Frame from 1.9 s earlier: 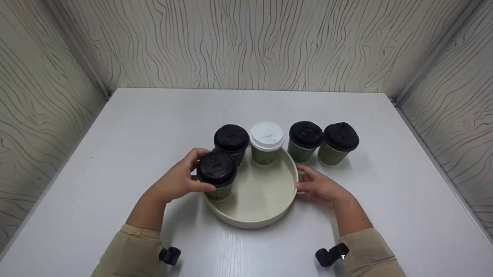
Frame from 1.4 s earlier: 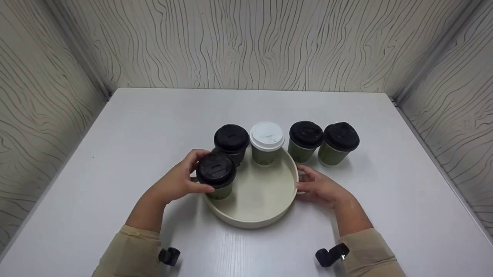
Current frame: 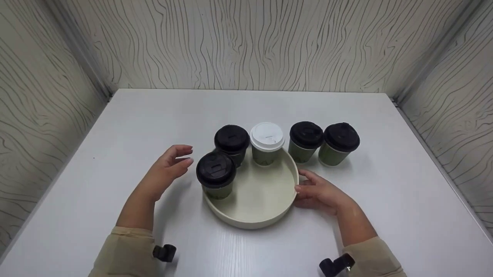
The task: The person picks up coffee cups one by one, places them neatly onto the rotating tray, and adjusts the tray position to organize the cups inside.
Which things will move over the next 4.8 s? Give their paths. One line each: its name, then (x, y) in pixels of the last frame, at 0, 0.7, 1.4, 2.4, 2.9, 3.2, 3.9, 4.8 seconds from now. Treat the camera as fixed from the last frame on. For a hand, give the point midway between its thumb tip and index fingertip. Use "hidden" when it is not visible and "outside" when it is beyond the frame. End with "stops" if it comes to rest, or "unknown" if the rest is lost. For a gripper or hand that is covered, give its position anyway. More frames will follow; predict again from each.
green lettered cup with black lid: (216, 175) (217, 177) (221, 182) (229, 191) (233, 192) (234, 192) (236, 193) (240, 195)
dark cup with black lid: (233, 145) (232, 146) (226, 149) (221, 155) (220, 158) (219, 159) stops
green cup with white lid: (267, 143) (266, 143) (259, 141) (249, 139) (245, 140) (245, 139) (243, 140) (240, 140)
left hand: (199, 161) (197, 159) (203, 164) (211, 173) (213, 174) (214, 175) (215, 178) (215, 182)
right hand: (300, 186) (300, 189) (300, 184) (299, 173) (298, 170) (299, 169) (311, 172) (320, 166)

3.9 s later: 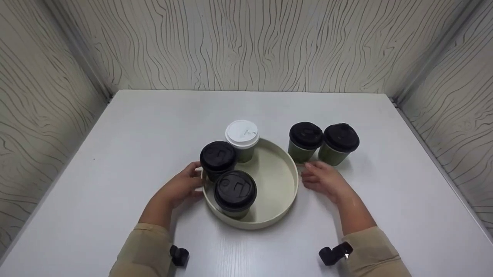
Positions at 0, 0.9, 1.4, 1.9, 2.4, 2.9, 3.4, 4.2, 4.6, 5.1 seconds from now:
right hand: (310, 173) (319, 167) (342, 146) (359, 134) (359, 138) (355, 141) (351, 143) (349, 146) stops

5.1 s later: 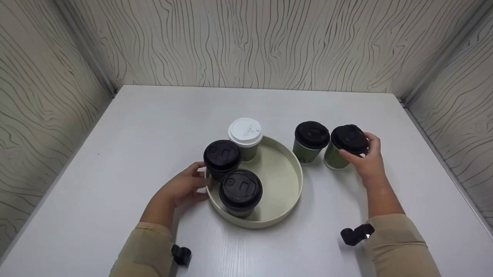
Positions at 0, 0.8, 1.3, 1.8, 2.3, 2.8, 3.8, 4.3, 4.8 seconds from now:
green cup with black stopper lid: (345, 146) (362, 135) (363, 132) (360, 141) (346, 147) (318, 148) (290, 153) (286, 156) (280, 157)
right hand: (357, 147) (375, 137) (376, 133) (375, 142) (361, 149) (332, 151) (303, 154) (298, 158) (292, 159)

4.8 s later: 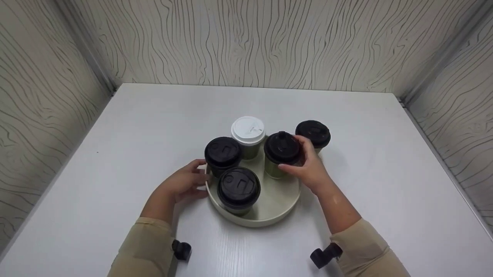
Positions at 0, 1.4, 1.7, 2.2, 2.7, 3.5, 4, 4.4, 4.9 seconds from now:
right hand: (293, 157) (291, 153) (291, 152) (293, 152) (294, 153) (303, 155) (314, 152) (321, 147) (335, 142)

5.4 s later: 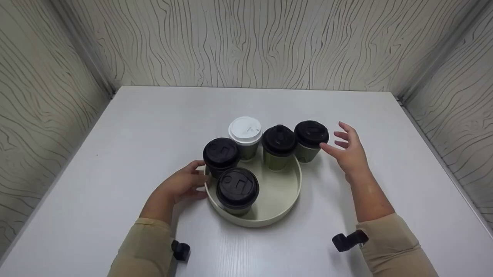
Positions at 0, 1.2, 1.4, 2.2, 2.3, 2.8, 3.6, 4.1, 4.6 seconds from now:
green cup with black lid: (310, 141) (309, 141) (309, 141) (309, 142) (309, 142) (309, 142) (318, 142) (322, 144) (324, 148)
right hand: (335, 139) (320, 143) (319, 143) (319, 144) (319, 145) (318, 144) (329, 145) (333, 147) (337, 152)

